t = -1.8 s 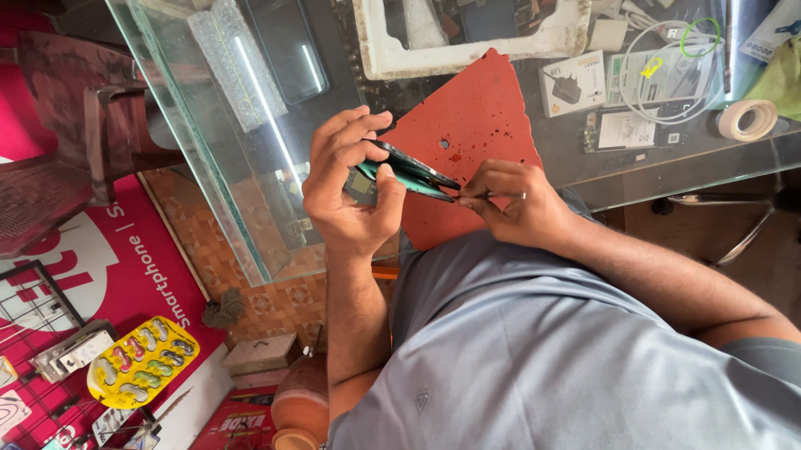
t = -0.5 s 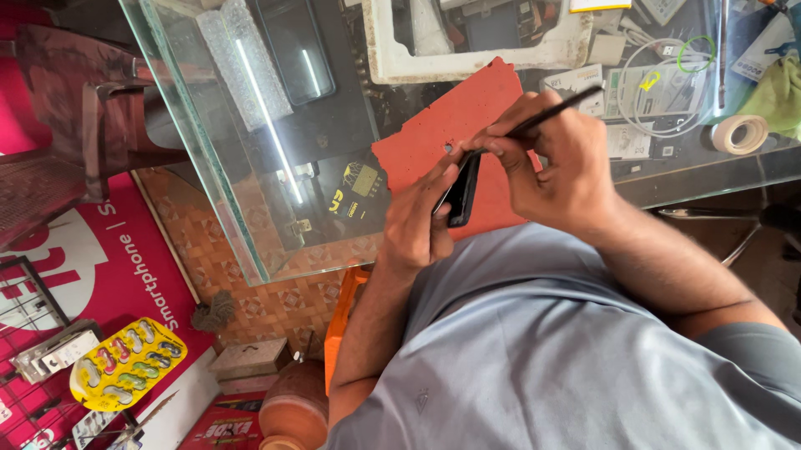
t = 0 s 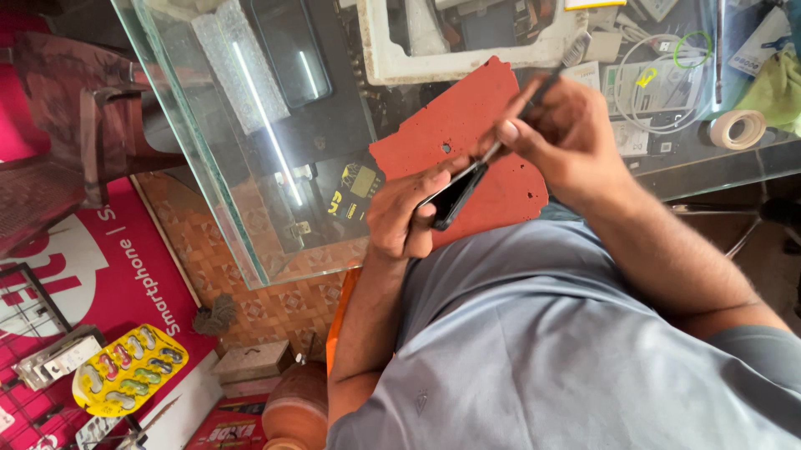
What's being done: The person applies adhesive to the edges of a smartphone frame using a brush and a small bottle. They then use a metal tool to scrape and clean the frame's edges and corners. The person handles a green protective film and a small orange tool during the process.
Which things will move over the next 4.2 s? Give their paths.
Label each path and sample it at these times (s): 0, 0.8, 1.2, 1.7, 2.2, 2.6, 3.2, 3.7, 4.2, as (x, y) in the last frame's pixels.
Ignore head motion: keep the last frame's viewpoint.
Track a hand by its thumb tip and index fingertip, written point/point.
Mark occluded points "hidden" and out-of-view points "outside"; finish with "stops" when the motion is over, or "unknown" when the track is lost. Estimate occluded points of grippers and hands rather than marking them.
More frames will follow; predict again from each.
smartphone frame: (459, 196) (468, 173) (438, 169) (433, 157) (434, 151) (440, 151) (439, 154) (427, 163) (427, 166)
green-backed display panel with orange flex cable: (448, 185) (468, 156) (444, 160) (438, 145) (439, 135) (448, 136) (446, 137) (416, 137) (417, 141)
thin black metal scraping tool: (526, 106) (693, 141) (672, 64) (626, 81) stops
small grimy bottle with needle nozzle: hidden hidden hidden hidden (685, 20) (623, 129) (621, 162) (566, 181) (557, 182)
left hand: (431, 200)/(445, 173) (524, 185)/(466, 158) (480, 166)/(447, 161) (475, 163)/(445, 154) (483, 158)/(462, 150) (491, 157)/(470, 150) (488, 162)/(469, 158) (416, 151)/(413, 154) (417, 152)/(412, 153)
right hand: (505, 127)/(508, 122) (538, 163)/(549, 159) (593, 108)/(605, 96) unknown

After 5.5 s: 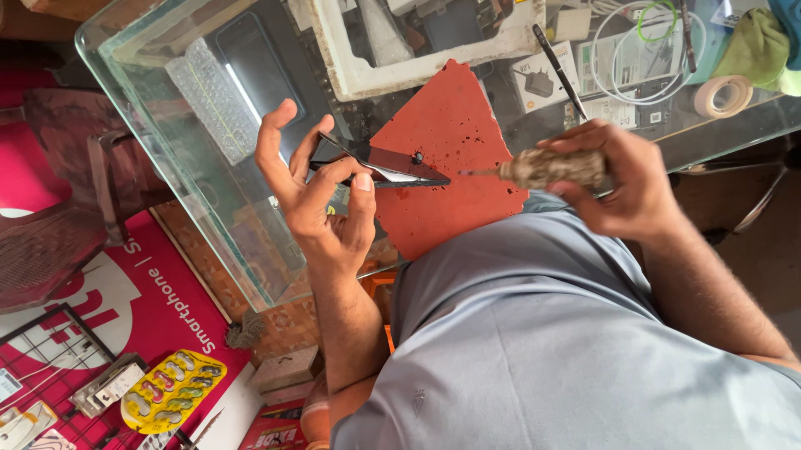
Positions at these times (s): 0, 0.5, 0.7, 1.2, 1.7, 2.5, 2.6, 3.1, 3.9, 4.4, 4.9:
smartphone frame: (382, 181) (394, 201) (391, 210) (413, 207) (424, 209) (433, 198) (431, 197) (431, 200) (441, 138) (441, 91) (451, 120)
green-backed display panel with orange flex cable: (386, 164) (395, 172) (396, 175) (426, 149) (435, 128) (436, 101) (435, 94) (441, 92) (431, 67) (440, 14) (425, 49)
left hand: (363, 169)/(364, 163) (398, 208)/(394, 182) (403, 220)/(400, 184) (425, 221)/(419, 142) (440, 221)/(434, 153) (451, 216)/(433, 200) (454, 218)/(430, 212) (458, 232)/(438, 228) (433, 153)/(415, 144) (422, 94)/(422, 114) (436, 115)/(451, 117)

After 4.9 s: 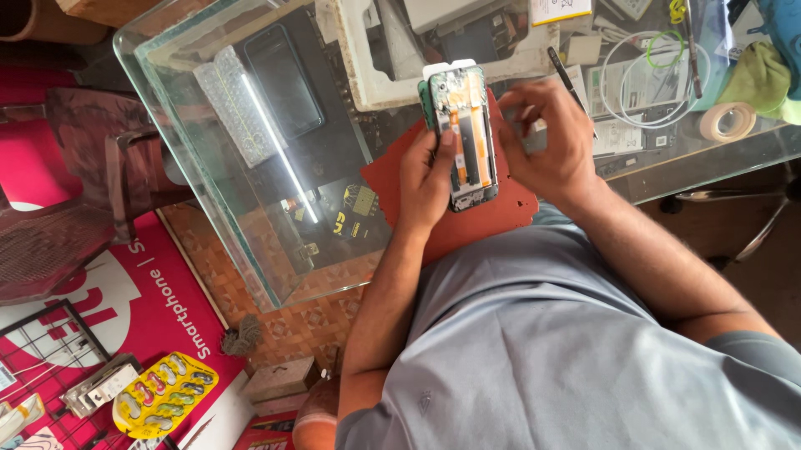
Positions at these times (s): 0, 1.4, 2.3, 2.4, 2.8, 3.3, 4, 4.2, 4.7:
smartphone frame: (464, 138) (440, 112) (596, 56) (599, 57) (636, 50) (530, 88) (445, 119) stops
green-backed display panel with orange flex cable: (444, 69) (400, 38) (427, 95) (428, 94) (394, 105) (434, 100) (561, 107) (604, 108) (706, 128)
left hand: (450, 131)/(465, 134) (414, 124)/(430, 107) (442, 142)/(421, 85) (442, 142)/(419, 86) (410, 151)/(377, 91) (444, 175)/(385, 105) (551, 179)/(505, 82) (591, 177)/(541, 78) (677, 123)/(635, 19)
right hand: (501, 117)/(515, 95) (515, 203)/(519, 158) (576, 130)/(559, 70) (591, 127)/(560, 73) (672, 108)/(592, 56) (518, 169)/(512, 165) (557, 201)/(666, 106) (614, 185)/(716, 106) (717, 194)/outside

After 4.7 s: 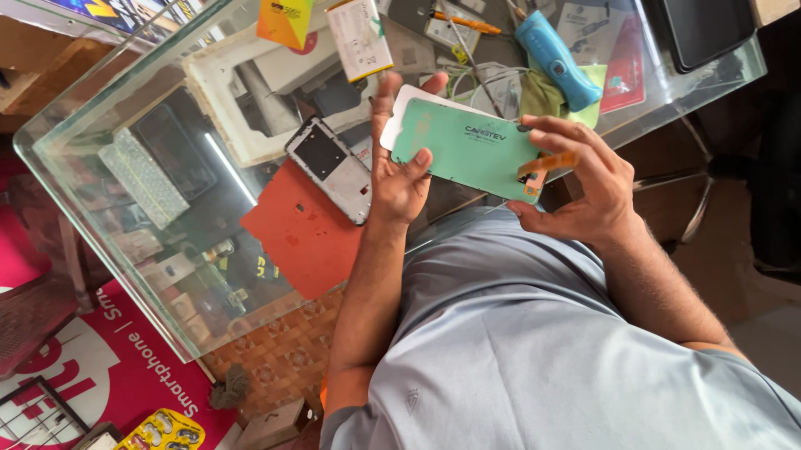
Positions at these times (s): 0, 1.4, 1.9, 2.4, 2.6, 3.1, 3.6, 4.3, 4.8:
smartphone frame: (333, 170) (339, 170) (346, 169) (339, 200) (339, 198) (338, 197) (337, 194) (312, 179) (310, 178)
small grimy bottle with needle nozzle: hidden hidden hidden hidden (355, 151) (346, 159) (358, 171) (398, 247) (406, 232)
left hand: (429, 148)/(389, 69) (340, 150)/(296, 142) (333, 153)/(282, 138) (296, 182)/(272, 151) (294, 180)/(282, 157) (292, 176)/(289, 169) (292, 178)/(282, 157) (266, 181)/(237, 155) (265, 182)/(235, 157)

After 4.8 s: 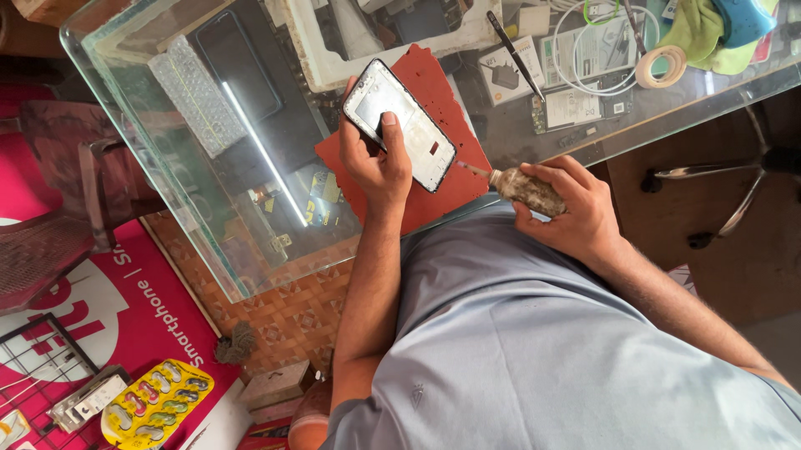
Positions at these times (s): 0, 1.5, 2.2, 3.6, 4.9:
smartphone frame: (399, 125) (421, 151) (420, 151) (413, 142) (404, 130)
thin black metal scraping tool: (514, 55) (517, 64) (502, 79) (466, 99) (504, 191)
small grimy bottle with needle nozzle: (528, 191) outside outside hidden hidden
left hand: (385, 114)/(355, 80) (408, 117)/(398, 94) (407, 118)/(396, 93) (397, 111)/(382, 83) (391, 115)/(364, 64)
right hand: (517, 205)/(522, 165) (530, 77)/(545, 75) (500, 58)/(490, 54) (477, 107)/(449, 72) (486, 185)/(492, 178)

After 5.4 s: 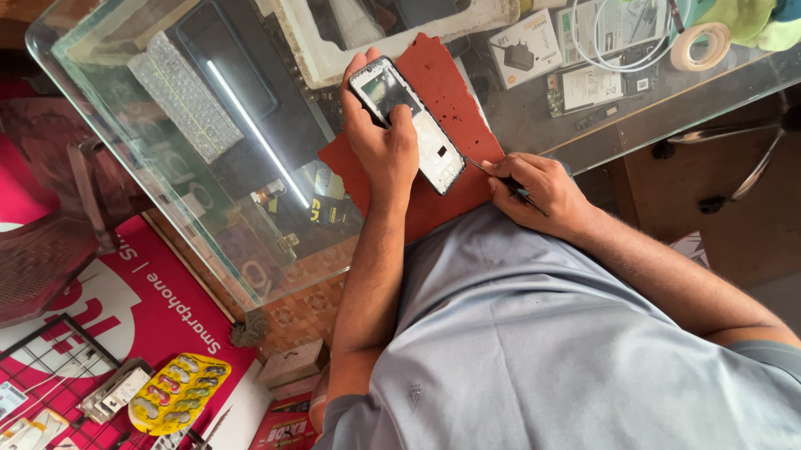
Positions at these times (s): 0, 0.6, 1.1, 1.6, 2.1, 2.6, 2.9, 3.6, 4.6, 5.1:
thin black metal scraping tool: (512, 185) (500, 182) (494, 175) (493, 176) (494, 176) (501, 169) (498, 168) (492, 171) (482, 158) (505, 176)
right hand: (491, 183)/(500, 177) (483, 180)/(493, 175) (479, 171)/(486, 164) (477, 169)/(479, 160) (476, 166)/(479, 160) (480, 162)/(489, 157) (479, 162)/(487, 157) (473, 160)/(482, 158) (464, 150)/(467, 144) (486, 161)/(491, 158)

